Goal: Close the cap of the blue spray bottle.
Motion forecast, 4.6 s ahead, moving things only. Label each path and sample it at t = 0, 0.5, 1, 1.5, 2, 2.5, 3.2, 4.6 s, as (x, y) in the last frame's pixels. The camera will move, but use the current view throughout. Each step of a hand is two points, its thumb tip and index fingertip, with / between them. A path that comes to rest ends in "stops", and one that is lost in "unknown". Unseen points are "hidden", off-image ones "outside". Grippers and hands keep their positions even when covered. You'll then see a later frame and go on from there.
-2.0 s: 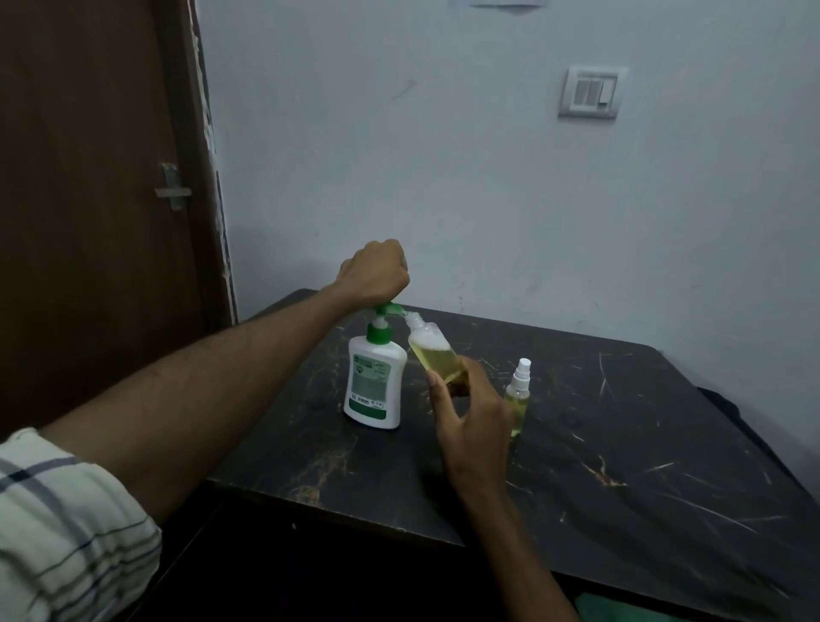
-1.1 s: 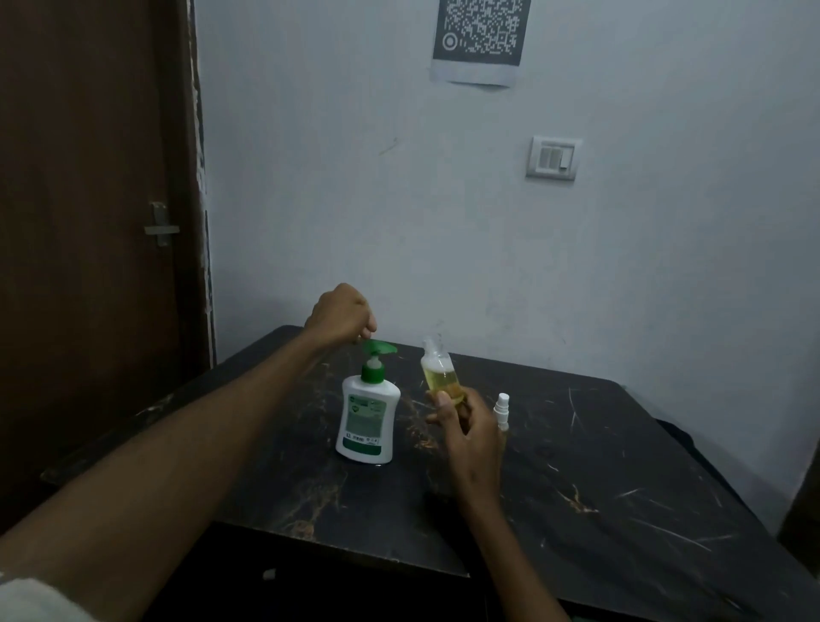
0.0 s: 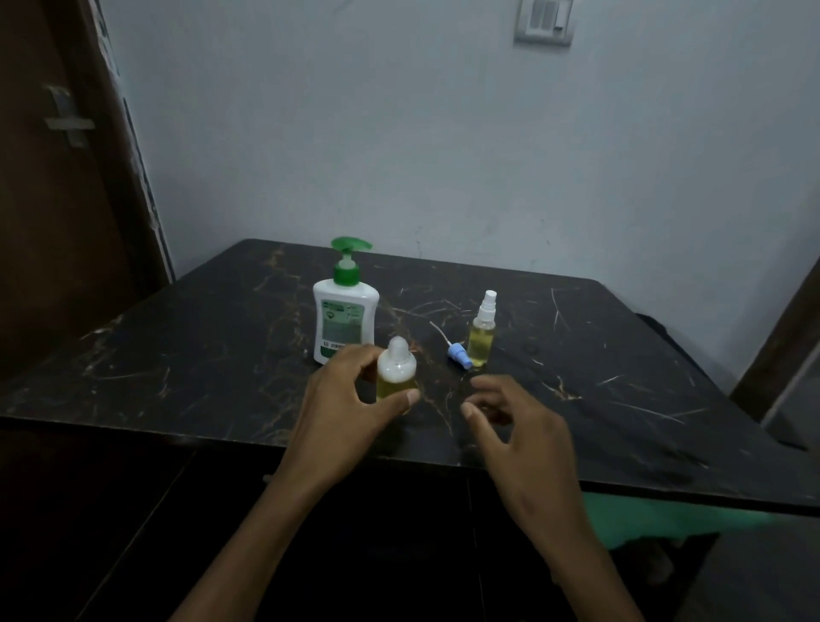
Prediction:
blue spray cap with tube: (459, 354) (459, 354) (455, 353) (455, 378) (496, 396) (487, 299) (422, 316) (399, 358)
left hand: (415, 392)/(399, 359) (415, 407)/(402, 372) (418, 407)/(401, 371) (416, 406)/(399, 374) stops
right hand: (465, 405)/(468, 378) (469, 364)/(468, 362) (452, 353)/(461, 358) (450, 371)/(474, 380) (492, 409)/(509, 404) (500, 301)/(500, 291) (425, 308)/(425, 304) (373, 343)/(427, 334)

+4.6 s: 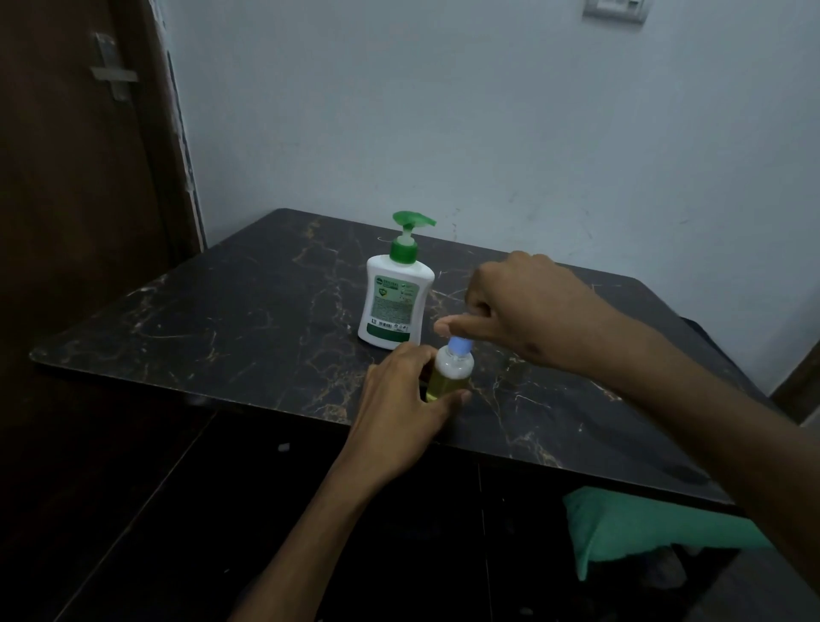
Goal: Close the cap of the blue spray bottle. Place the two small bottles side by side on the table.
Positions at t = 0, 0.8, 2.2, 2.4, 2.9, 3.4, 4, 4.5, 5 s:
round clear spray bottle with yellow liquid: (450, 373) (451, 374) (450, 373) (450, 373) (449, 374) (449, 374) (451, 370) (479, 353) (495, 322)
blue spray cap with tube: (460, 344) (465, 327) (461, 337) (460, 336) (463, 326) (463, 330) (460, 335) (489, 320) (504, 290)
left hand: (470, 390)/(453, 364) (470, 390)/(456, 355) (472, 389)/(454, 362) (471, 391)/(455, 362) (470, 391)/(456, 353) (469, 389)/(457, 362) (469, 391)/(457, 356) (493, 376)/(482, 337) (504, 336)/(497, 305)
right hand: (434, 325)/(494, 321) (436, 345)/(481, 334) (474, 343)/(446, 342) (461, 343)/(450, 341) (437, 342)/(478, 335) (441, 347)/(458, 340) (496, 393)/(508, 379) (534, 364)/(555, 339) (518, 338)/(530, 323)

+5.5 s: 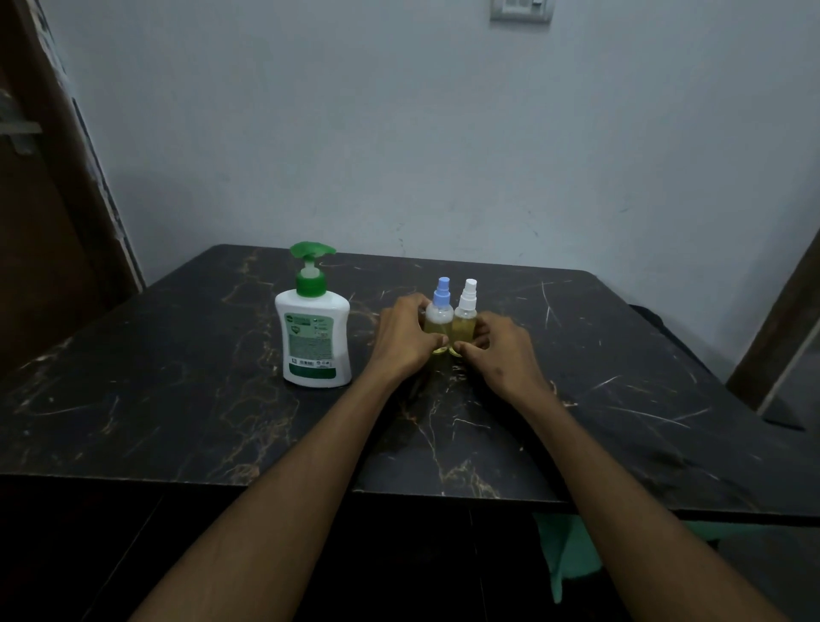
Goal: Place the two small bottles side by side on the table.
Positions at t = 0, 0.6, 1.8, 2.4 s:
white sanitizer bottle with green pump: (313, 330) (313, 330) (315, 326) (331, 303)
left hand: (446, 339)/(435, 309) (445, 338)/(434, 305) (314, 376)/(308, 340) (327, 349)/(326, 316)
right hand: (456, 344)/(462, 323) (457, 342)/(464, 321) (342, 360)/(349, 345) (356, 341)/(356, 333)

